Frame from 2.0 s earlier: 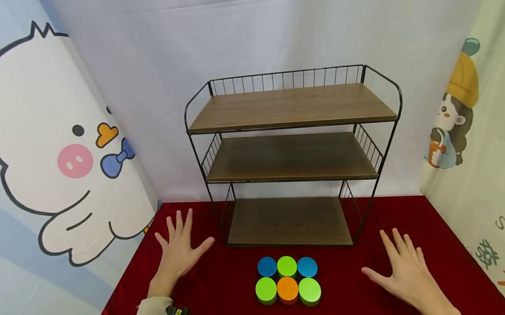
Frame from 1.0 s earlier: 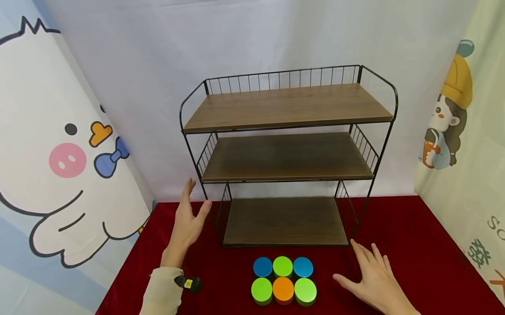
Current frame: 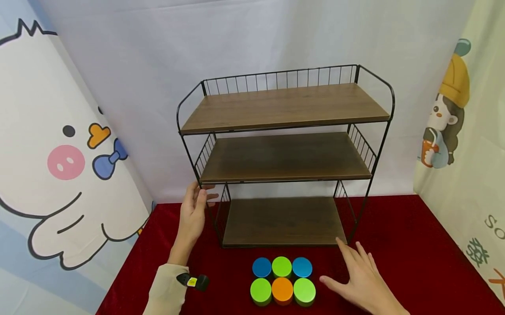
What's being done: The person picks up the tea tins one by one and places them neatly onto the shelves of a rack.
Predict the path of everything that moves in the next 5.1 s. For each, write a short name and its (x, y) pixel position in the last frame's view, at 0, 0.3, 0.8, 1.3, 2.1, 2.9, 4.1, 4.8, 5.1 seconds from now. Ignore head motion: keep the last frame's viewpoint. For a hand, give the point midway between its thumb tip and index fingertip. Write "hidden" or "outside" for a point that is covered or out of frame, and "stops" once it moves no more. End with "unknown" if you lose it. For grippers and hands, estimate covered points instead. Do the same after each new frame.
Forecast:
blue round tea tin: (301, 269) (301, 269) (301, 269) (301, 269) (301, 269) (301, 269) (304, 266) (312, 263) (311, 263)
left hand: (205, 183) (207, 184) (206, 186) (209, 190) (212, 200) (214, 204) stops
right hand: (321, 251) (318, 252) (312, 249) (309, 248) (302, 248) (290, 253) (291, 255) (300, 255) (302, 257)

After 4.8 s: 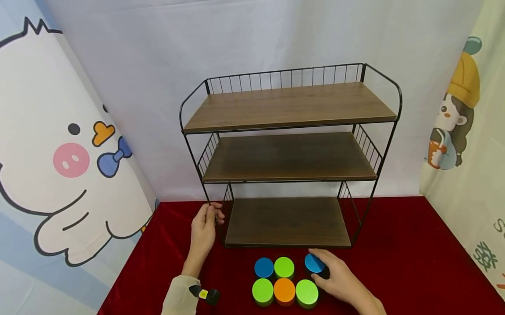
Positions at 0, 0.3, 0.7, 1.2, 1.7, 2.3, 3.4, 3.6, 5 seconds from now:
blue round tea tin: (315, 264) (314, 264) (314, 264) (314, 264) (320, 259) (320, 249) (322, 221) (324, 212) (334, 171)
right hand: (303, 256) (305, 257) (305, 257) (305, 257) (310, 252) (310, 244) (313, 218) (315, 210) (324, 173)

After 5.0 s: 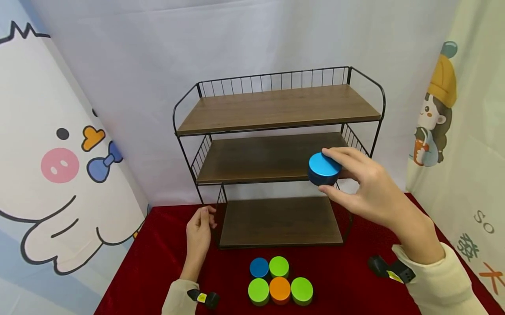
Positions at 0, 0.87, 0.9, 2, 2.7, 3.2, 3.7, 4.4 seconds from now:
blue round tea tin: (324, 169) (325, 131) (327, 128) (330, 98) stops
right hand: (315, 171) (316, 134) (318, 132) (322, 103) (321, 103) (320, 105) (332, 104) (336, 156)

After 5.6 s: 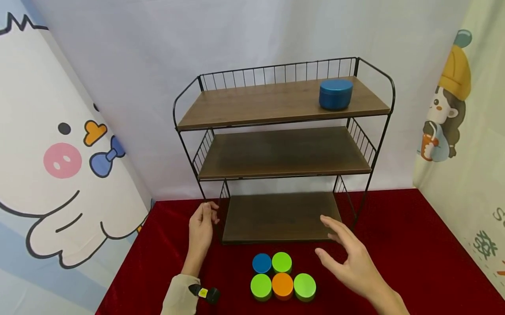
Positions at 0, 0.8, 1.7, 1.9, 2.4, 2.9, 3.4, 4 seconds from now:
right hand: (312, 231) (317, 254) (314, 269) (312, 271) (302, 274) (295, 275) (294, 281) (294, 282)

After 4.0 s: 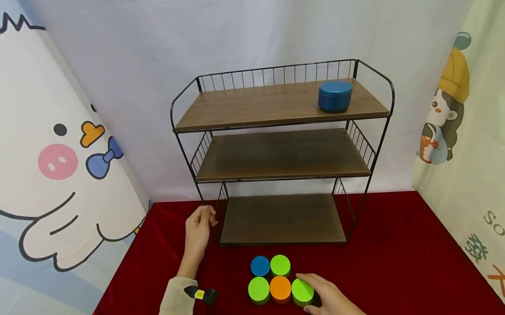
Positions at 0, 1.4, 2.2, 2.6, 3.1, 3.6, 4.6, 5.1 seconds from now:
green round tea tin: (303, 292) (301, 262) (285, 234) (281, 226) (279, 220) (275, 210) (254, 175) (247, 152)
right hand: (292, 285) (292, 256) (278, 230) (275, 223) (272, 217) (269, 208) (250, 175) (243, 155)

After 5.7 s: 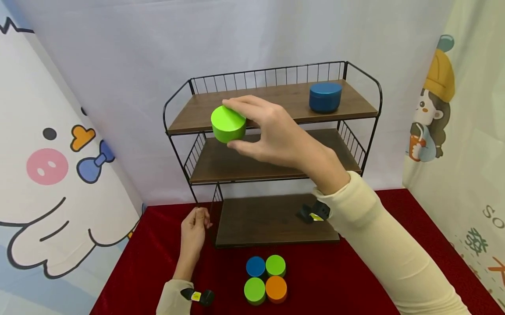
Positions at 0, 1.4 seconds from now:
green round tea tin: (229, 123) (226, 107)
right hand: (226, 127) (221, 114)

